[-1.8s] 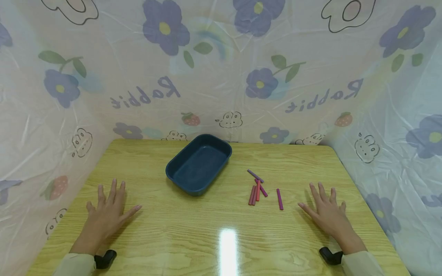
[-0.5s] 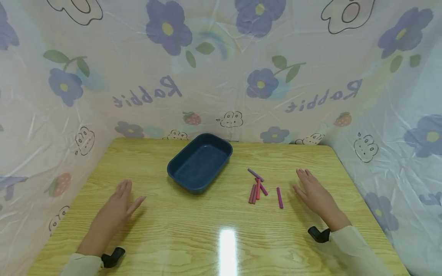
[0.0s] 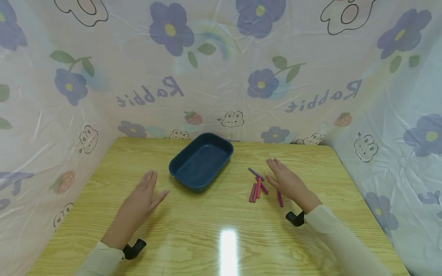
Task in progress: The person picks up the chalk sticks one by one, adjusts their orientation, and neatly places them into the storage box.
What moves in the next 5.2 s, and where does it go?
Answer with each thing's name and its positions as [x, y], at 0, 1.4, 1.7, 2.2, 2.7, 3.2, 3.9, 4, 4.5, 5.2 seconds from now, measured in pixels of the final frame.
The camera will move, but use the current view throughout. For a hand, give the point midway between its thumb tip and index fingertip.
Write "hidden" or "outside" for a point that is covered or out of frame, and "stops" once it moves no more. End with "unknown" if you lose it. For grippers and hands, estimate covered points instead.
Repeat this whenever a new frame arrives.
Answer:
dark blue storage box: [202, 162] [202, 161] [203, 162] [203, 163] [205, 165] [205, 169] [204, 174] [203, 175] [202, 178] [201, 179]
left hand: [162, 184] [181, 174] [180, 173] [179, 173] [179, 168] [179, 166] unknown
right hand: [268, 169] [229, 166] [229, 166] [228, 171] [228, 178] [228, 186] [221, 203] [220, 204] [215, 210] [212, 212]

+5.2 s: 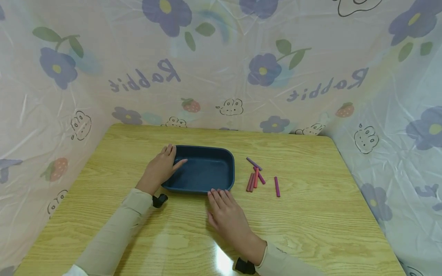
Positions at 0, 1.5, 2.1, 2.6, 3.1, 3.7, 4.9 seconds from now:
dark blue storage box: [198, 169] [205, 174] stops
left hand: [181, 155] [186, 159] [187, 159] [179, 163] [174, 179] [177, 184] unknown
right hand: [210, 203] [216, 208] [219, 209] [242, 192] [281, 180] [283, 186] [280, 186]

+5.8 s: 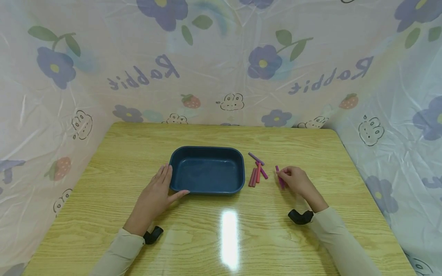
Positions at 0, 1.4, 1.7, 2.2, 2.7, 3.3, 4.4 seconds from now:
magenta chalk stick: [280, 177] [270, 167] [265, 165] [254, 163] [241, 164] [225, 166] [205, 167]
right hand: [281, 176] [271, 165] [267, 162] [256, 160] [242, 161] [226, 163] [205, 164]

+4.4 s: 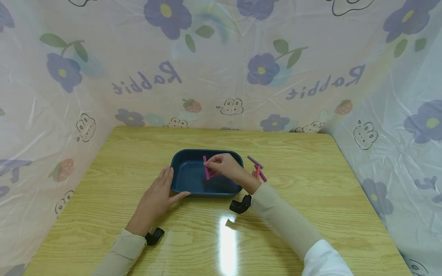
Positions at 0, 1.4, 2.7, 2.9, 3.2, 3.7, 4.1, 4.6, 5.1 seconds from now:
magenta chalk stick: [206, 168] [196, 171] [198, 173] stops
right hand: [206, 166] [197, 170] [199, 174] [199, 174] [198, 174] [199, 173] [200, 172] [203, 168] [209, 162]

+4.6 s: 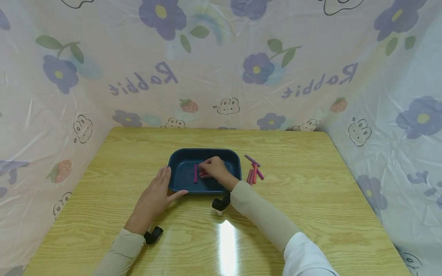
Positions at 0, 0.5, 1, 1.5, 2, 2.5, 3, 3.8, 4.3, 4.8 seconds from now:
right hand: [200, 167] [206, 161] [216, 156] [235, 149] [253, 145] [259, 148] [257, 150] [253, 158] stops

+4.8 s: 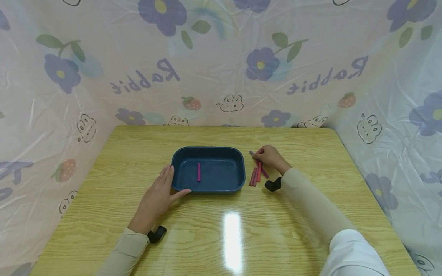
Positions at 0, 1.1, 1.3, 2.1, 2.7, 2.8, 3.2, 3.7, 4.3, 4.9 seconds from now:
light purple chalk stick: [256, 158] [261, 151] [261, 150] [252, 147] [239, 154] [237, 155] [225, 160] [214, 163] [207, 166] [203, 169]
right hand: [258, 158] [262, 150] [262, 148] [253, 145] [240, 152] [237, 153] [225, 158] [214, 162] [207, 165] [203, 168]

